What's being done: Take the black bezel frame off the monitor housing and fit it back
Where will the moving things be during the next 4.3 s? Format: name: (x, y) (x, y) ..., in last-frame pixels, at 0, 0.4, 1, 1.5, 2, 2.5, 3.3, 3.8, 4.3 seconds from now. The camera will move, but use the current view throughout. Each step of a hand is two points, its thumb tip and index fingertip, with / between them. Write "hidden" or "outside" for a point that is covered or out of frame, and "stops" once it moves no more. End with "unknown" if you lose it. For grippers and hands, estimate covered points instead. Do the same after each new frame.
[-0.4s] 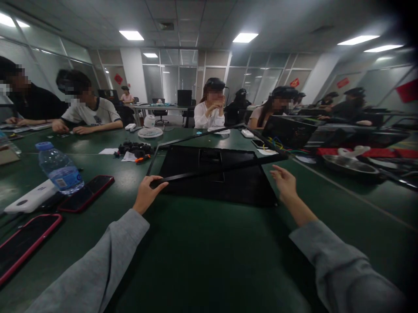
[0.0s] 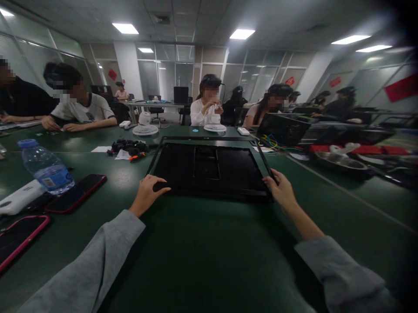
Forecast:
black bezel frame: (209, 164) (209, 167) (207, 169) (207, 170) (207, 170) (207, 170) (207, 169) (207, 170) (209, 175)
left hand: (169, 187)/(165, 182) (170, 190)/(167, 184) (168, 187)/(166, 185) (167, 186)/(165, 186) (159, 180)/(161, 179) (153, 179)/(152, 174) (153, 179)/(152, 174) (153, 179)/(153, 174) (149, 179)/(149, 173)
right hand: (265, 176)/(267, 169) (265, 182)/(267, 173) (264, 183)/(264, 175) (263, 182)/(264, 174) (263, 181)/(264, 174) (263, 181)/(263, 175) (263, 181)/(264, 174) (263, 180)/(263, 175) (259, 180)/(259, 173)

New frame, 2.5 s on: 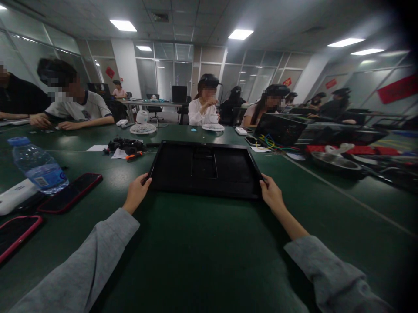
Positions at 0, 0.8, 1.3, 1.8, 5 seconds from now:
black monitor housing: (205, 170) (205, 170) (205, 170) (207, 175) (327, 183)

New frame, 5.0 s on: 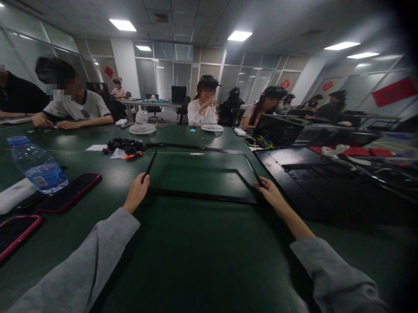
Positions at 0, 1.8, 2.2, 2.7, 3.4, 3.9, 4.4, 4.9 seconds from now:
black bezel frame: (202, 172) (203, 172) (207, 152) (199, 140) (208, 160) (209, 166) (209, 166) (206, 167)
black monitor housing: (323, 183) hidden hidden (226, 170) (208, 167) stops
left hand: (148, 176)/(151, 176) (164, 187)/(160, 184) (159, 179)/(156, 179) (153, 174)/(150, 174) (168, 183)/(164, 178) (168, 184)/(168, 179) (169, 183)/(167, 179) (167, 182)/(164, 186)

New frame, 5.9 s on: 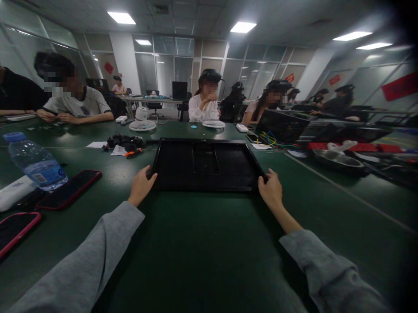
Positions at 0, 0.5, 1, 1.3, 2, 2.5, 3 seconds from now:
left hand: (157, 173)/(152, 166) (153, 171)/(152, 169) (153, 170)/(149, 165) (167, 179)/(169, 166) (169, 181)/(172, 171) (169, 181)/(171, 174) (168, 179)/(167, 172)
right hand: (260, 177)/(269, 170) (263, 179)/(263, 174) (260, 178)/(263, 172) (243, 178)/(242, 165) (235, 182)/(230, 173) (235, 182)/(235, 168) (235, 181)/(233, 174)

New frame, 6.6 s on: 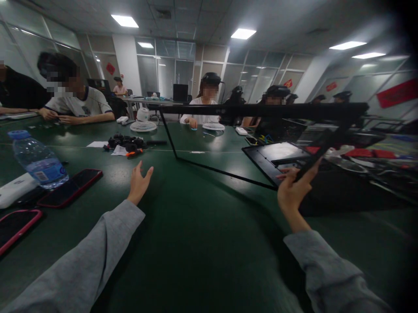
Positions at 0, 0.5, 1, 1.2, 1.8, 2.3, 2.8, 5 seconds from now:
black bezel frame: (245, 141) (220, 148) (214, 159) (206, 168) (205, 176) (205, 176) (205, 176) (214, 159)
left hand: (151, 168)/(142, 161) (154, 169)/(145, 161) (159, 174)/(153, 163) (160, 174)/(154, 163) (164, 179)/(162, 168) (164, 179)/(163, 170) (166, 181)/(167, 172) (167, 183)/(164, 179)
right hand: (294, 170)/(318, 159) (269, 169)/(278, 160) (263, 175)/(268, 167) (258, 178)/(260, 172) (259, 182)/(256, 177) (258, 186)/(255, 177) (262, 184)/(258, 179) unknown

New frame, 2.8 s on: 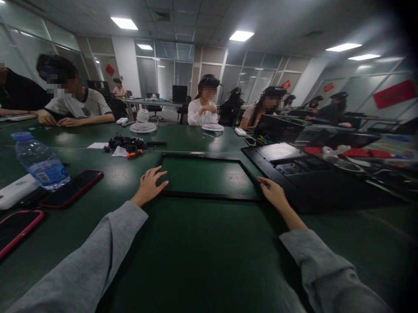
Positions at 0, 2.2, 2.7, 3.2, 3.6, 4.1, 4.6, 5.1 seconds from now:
black bezel frame: (205, 177) (214, 160) (208, 161) (205, 166) stops
black monitor housing: (311, 177) hidden (206, 167) stops
left hand: (167, 181)/(167, 173) (168, 183)/(164, 180) (166, 183)/(163, 179) (170, 187)/(166, 183) (171, 192)/(170, 186) (158, 177)/(153, 170) stops

